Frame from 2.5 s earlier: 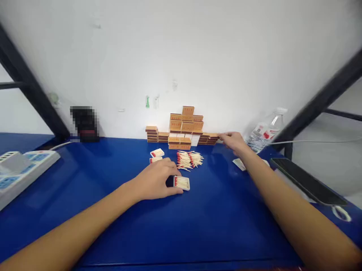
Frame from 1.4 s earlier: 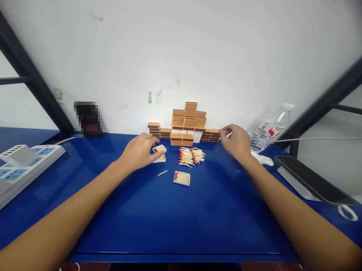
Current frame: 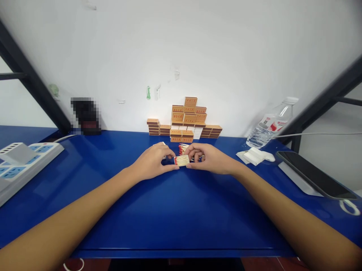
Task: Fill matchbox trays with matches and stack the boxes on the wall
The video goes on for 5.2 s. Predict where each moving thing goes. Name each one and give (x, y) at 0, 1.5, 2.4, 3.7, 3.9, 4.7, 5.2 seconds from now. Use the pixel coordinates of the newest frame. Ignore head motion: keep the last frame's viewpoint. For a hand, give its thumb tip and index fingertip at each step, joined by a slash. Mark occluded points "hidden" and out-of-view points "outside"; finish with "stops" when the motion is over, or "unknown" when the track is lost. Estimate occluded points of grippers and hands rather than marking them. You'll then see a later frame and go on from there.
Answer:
white matchbox tray: (182, 160) (187, 147) (234, 149) stops
white matchbox tray: hidden hidden (161, 156) (185, 150) (184, 149) (185, 150) (194, 144)
left hand: (179, 168)/(176, 161) (176, 149)/(176, 144) (157, 164)/(152, 158) (178, 152)/(179, 147) (178, 152)/(178, 148) (177, 153)/(178, 149) (174, 150)/(172, 146)
right hand: (187, 167)/(187, 158) (191, 149)/(194, 146) (228, 138)/(229, 139) (186, 148)/(186, 150) (187, 150)/(186, 151) (190, 152)/(186, 152) (199, 140)/(199, 143)

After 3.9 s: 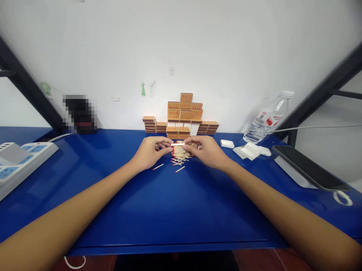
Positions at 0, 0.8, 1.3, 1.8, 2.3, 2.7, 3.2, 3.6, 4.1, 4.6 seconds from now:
white matchbox tray: (178, 145) (179, 146) (188, 140) (229, 140) (227, 140) (230, 140) stops
white matchbox tray: (157, 144) (157, 144) (157, 144) (157, 144) (159, 144) (172, 142) (180, 146) (179, 143) (180, 144) (185, 140)
left hand: (174, 149)/(174, 145) (173, 150)/(174, 146) (170, 146)/(168, 143) (159, 144)/(150, 137) (157, 150)/(154, 146) (168, 148)/(167, 141) (176, 153)/(176, 141) (174, 147)/(175, 143) (172, 147)/(175, 142) (172, 146)/(173, 137)
right hand: (183, 147)/(182, 147) (186, 149)/(181, 148) (194, 136)/(194, 139) (233, 136)/(234, 139) (222, 134)/(222, 136) (187, 140)/(188, 148) (182, 143)/(184, 148) (183, 145)/(183, 146) (187, 147)/(183, 146) (193, 139)/(193, 139)

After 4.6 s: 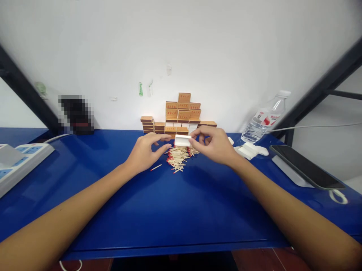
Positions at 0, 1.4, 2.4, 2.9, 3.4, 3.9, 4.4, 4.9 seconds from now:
white matchbox tray: (183, 141) (231, 138) stops
single red-tipped match: (156, 167) (168, 167) hidden hidden hidden hidden hidden hidden
pile of red-tipped matches: (180, 157) (180, 157) (184, 154) (185, 154) (186, 154) (187, 153) (190, 150) (190, 150)
left hand: (170, 146)/(171, 138) (165, 165)/(164, 167) (172, 167)/(171, 162) (175, 164)/(172, 166) (178, 165)/(177, 164) (178, 166)/(176, 165) (148, 123)/(141, 118) (154, 122)/(145, 117)
right hand: (191, 140)/(191, 140) (231, 127)/(230, 130) (218, 128)/(218, 131) (217, 129)/(216, 132) (217, 129)/(216, 133) stops

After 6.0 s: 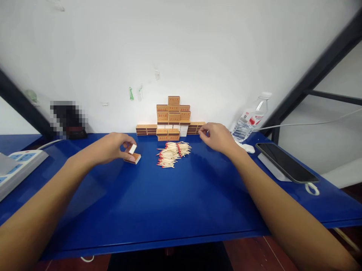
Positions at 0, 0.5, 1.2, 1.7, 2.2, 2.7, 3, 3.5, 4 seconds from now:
orange matchbox sleeve: (130, 148) (164, 149) (164, 148) (185, 133) (197, 122) (191, 123) stops
white matchbox tray: hidden (167, 148) (153, 151) (159, 145) (161, 150) (162, 150) (165, 152) (170, 145) (169, 145)
left hand: (136, 158)/(133, 153) (168, 155)/(170, 143) (167, 155)/(166, 142) (163, 151)/(159, 141) (165, 155)/(163, 146) (165, 156)/(164, 147) (169, 160)/(167, 145) (169, 147)/(167, 141) (165, 145)/(164, 142)
right hand: (202, 133)/(201, 136) (164, 150)/(169, 151) (168, 146)/(173, 154) (189, 131)/(190, 137) (202, 119)/(203, 124) (196, 121)/(198, 126) (188, 127)/(191, 135) (172, 139)/(178, 150) (169, 141)/(176, 150)

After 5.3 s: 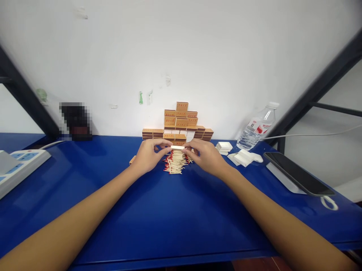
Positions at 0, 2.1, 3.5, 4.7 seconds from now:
orange matchbox sleeve: (132, 160) (139, 161) (217, 130) (214, 128)
white matchbox tray: (178, 148) (228, 144) (225, 147) (225, 147)
left hand: (172, 148)/(173, 145) (138, 168)/(141, 160) (167, 155)/(165, 146) (166, 154)/(164, 145)
right hand: (184, 149)/(182, 151) (229, 137)/(235, 141) (220, 124)/(220, 128) (214, 126)/(214, 124)

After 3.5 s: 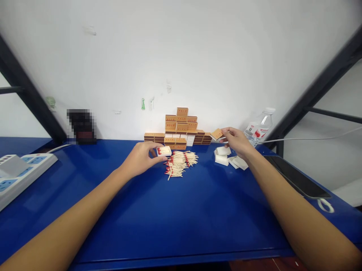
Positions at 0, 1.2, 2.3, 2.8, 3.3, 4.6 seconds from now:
orange matchbox sleeve: (217, 134) (213, 132) (210, 132) stops
white matchbox tray: (164, 151) (163, 150) (164, 151) (165, 152) (183, 155) (190, 149)
left hand: (168, 158)/(166, 150) (167, 157)/(166, 149) (166, 157)/(165, 149) (168, 160)/(166, 149) (185, 163)/(184, 151) (189, 154)/(189, 148)
right hand: (219, 129)/(219, 133) (213, 131)/(214, 128) (211, 134)/(214, 132) (209, 135)/(211, 133) (192, 146)/(192, 153) (195, 151)/(194, 150)

